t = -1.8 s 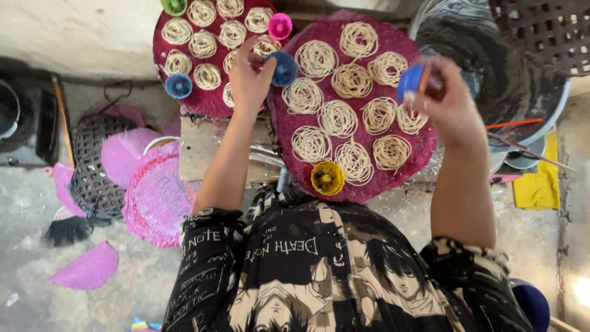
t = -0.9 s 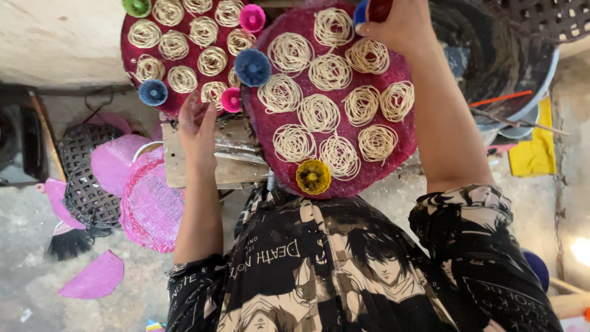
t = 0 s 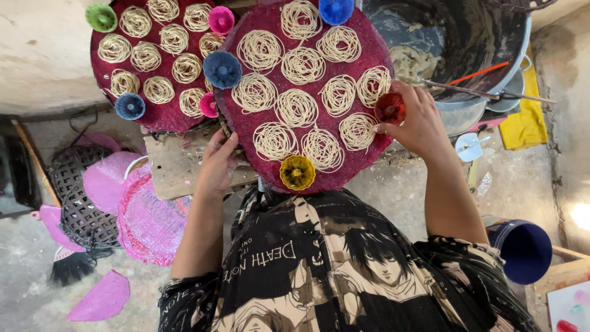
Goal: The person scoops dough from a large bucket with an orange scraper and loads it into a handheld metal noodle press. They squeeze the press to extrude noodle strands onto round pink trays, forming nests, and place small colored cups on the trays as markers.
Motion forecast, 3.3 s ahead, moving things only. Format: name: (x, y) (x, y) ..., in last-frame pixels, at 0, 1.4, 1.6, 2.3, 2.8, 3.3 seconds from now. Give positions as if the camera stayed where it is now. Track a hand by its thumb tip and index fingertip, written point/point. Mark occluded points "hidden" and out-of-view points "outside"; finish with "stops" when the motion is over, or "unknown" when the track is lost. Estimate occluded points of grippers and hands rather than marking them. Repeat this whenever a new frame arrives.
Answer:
round pink tray of noodle nests: (302, 95) (153, 53) (145, 57) (163, 55) (171, 61) (171, 61)
red cup: (390, 108) hidden outside stops
left hand: (234, 133)/(236, 123) (135, 106)/(133, 97) (147, 108)/(142, 99) (163, 106)/(167, 99) (166, 116)/(174, 110) (172, 185)/(166, 182)
right hand: (378, 131)/(396, 81) (459, 110)/(465, 89) (456, 113)/(461, 91) (446, 96)/(449, 79) outside outside

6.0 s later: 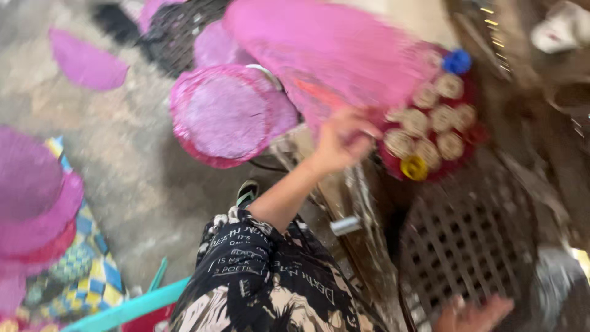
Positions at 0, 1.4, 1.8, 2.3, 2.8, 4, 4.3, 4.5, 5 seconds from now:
dark woven bamboo tray: (468, 244) (470, 256) (469, 258) stops
round pink mesh liner: (327, 60) (461, 255) (462, 257) (464, 263) stops
noodle press barrel with handles: (358, 221) (353, 213) (350, 201) (294, 219) outside outside outside outside outside
noodle press plunger with handles: (371, 217) (371, 217) (364, 196) (310, 219) outside outside outside outside outside
left hand: (369, 138)/(376, 133) (347, 219)/(346, 199) (342, 213)/(340, 197) (292, 214)/(291, 197) (433, 284)/(438, 265) (515, 209)/(522, 239) (518, 233)/(536, 263) (527, 225)/(522, 254) (498, 215)/(533, 240)
right hand: (456, 304)/(518, 310) (469, 311)/(504, 303) (463, 311)/(498, 307) outside outside outside outside outside outside

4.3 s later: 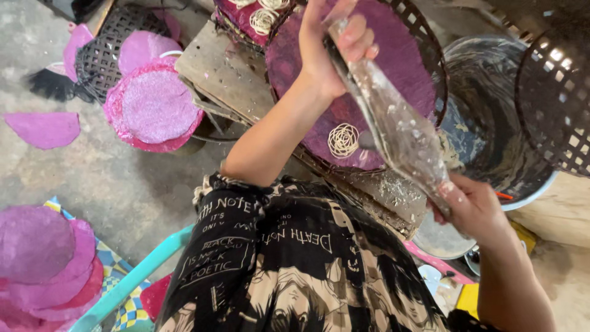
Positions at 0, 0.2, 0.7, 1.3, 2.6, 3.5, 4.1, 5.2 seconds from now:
noodle press barrel with handles: (387, 136) (380, 124) (378, 133) (399, 89) (413, 106) (374, 50) (367, 50) (382, 64)
noodle press plunger with handles: (404, 134) (395, 119) (393, 131) (420, 77) outside (425, 129) (419, 136) (437, 127)
wooden-handled dough spatula: (466, 183) (466, 183) (466, 183) (466, 183) (466, 183) (466, 183) (466, 183) (442, 175)
left hand: outside/(346, 10) outside/(328, 10) (327, 6)/(366, 6) (410, 103)/(404, 69) (415, 120)/(466, 83) (389, 101)/(400, 80) (384, 98)/(398, 81) (394, 109)/(411, 81)
right hand: (442, 181)/(427, 192) (433, 172)/(421, 184) (417, 176)/(407, 179) (431, 138)/(421, 137) outside (439, 192)/(453, 172) (552, 173)/(567, 134) (438, 176)/(436, 176)

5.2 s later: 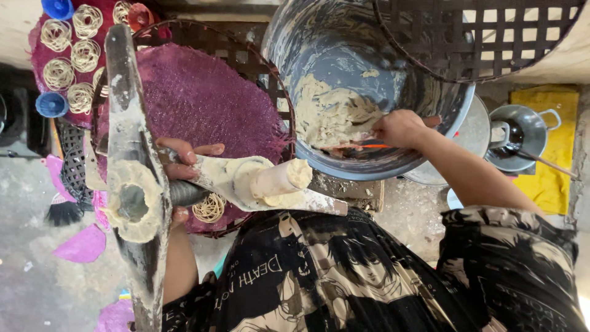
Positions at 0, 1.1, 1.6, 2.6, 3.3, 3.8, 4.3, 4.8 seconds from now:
noodle press barrel with handles: (135, 198) (201, 192) (202, 189) (259, 147) (320, 143) (294, 88) (318, 91) (307, 105)
noodle press plunger with handles: (258, 183) (279, 166) (276, 166) (311, 166) (354, 169) (347, 131) (357, 141) (340, 146)
wooden-handled dough spatula: (383, 132) (394, 125) (376, 125) (414, 127) (429, 191) (402, 160) (357, 149) (352, 151)
left hand: (191, 210)/(193, 172) (237, 189)/(229, 161) (242, 195)/(229, 160) (283, 175)/(263, 126) (320, 160)/(319, 130) (310, 110)/(306, 80) (324, 110)/(316, 79) (313, 115)/(307, 89)
right hand: (379, 135)/(380, 132) (402, 130)/(401, 132) (367, 130)/(366, 128) (441, 144)/(424, 125) (383, 189)/(363, 166) (429, 179)/(438, 164) (394, 164)/(397, 161) (385, 163)/(388, 159)

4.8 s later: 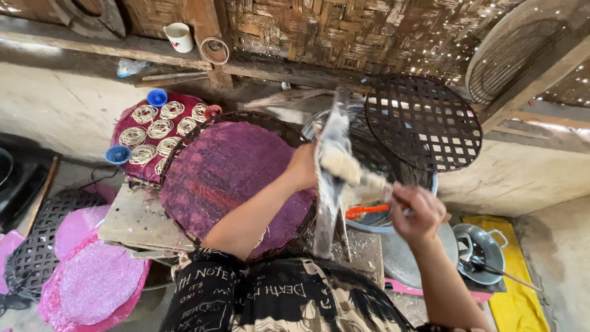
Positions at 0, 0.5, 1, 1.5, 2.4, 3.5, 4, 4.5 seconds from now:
noodle press barrel with handles: (332, 164) (314, 144) (269, 121) (242, 124) (288, 172) (249, 214) (247, 201) (235, 190)
noodle press plunger with handles: (355, 196) (343, 192) (318, 199) (328, 135) (333, 128) (322, 167) (271, 177) (276, 169)
wooden-handled dough spatula: (373, 181) (391, 190) (373, 175) (389, 196) (362, 187) hidden hidden hidden
left hand: (337, 170)/(332, 155) (326, 158)/(329, 141) (282, 153)/(296, 143) (276, 126)/(272, 107) (300, 151)/(299, 134) (268, 224)/(261, 191) (261, 214)/(251, 180) (241, 208)/(229, 148)
right hand: (395, 196)/(398, 191) (411, 199)/(413, 191) (387, 179)/(389, 170) (400, 216)/(403, 208) (373, 207)/(376, 202) (348, 172)/(309, 151) (285, 231)/(286, 172) (310, 213)/(285, 199)

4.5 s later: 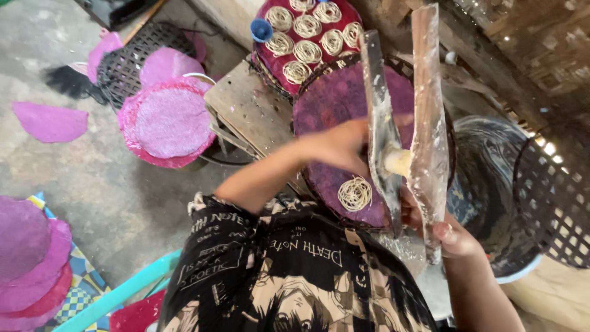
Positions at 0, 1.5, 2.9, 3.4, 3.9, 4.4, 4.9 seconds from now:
noodle press barrel with handles: (385, 157) (359, 149) (346, 113) (340, 114) (369, 122) (427, 191) (421, 195)
noodle press plunger with handles: (426, 159) (384, 146) (361, 105) (355, 108) (386, 117) (443, 191) (437, 199)
left hand: (374, 175)/(416, 115) (287, 18)/(331, 28) unknown
right hand: (444, 229)/(403, 187) (420, 218)/(403, 214) (395, 151)/(382, 159) (386, 158)/(378, 161) (416, 173)/(399, 174) (463, 240)/(436, 250) (454, 255)/(436, 262)

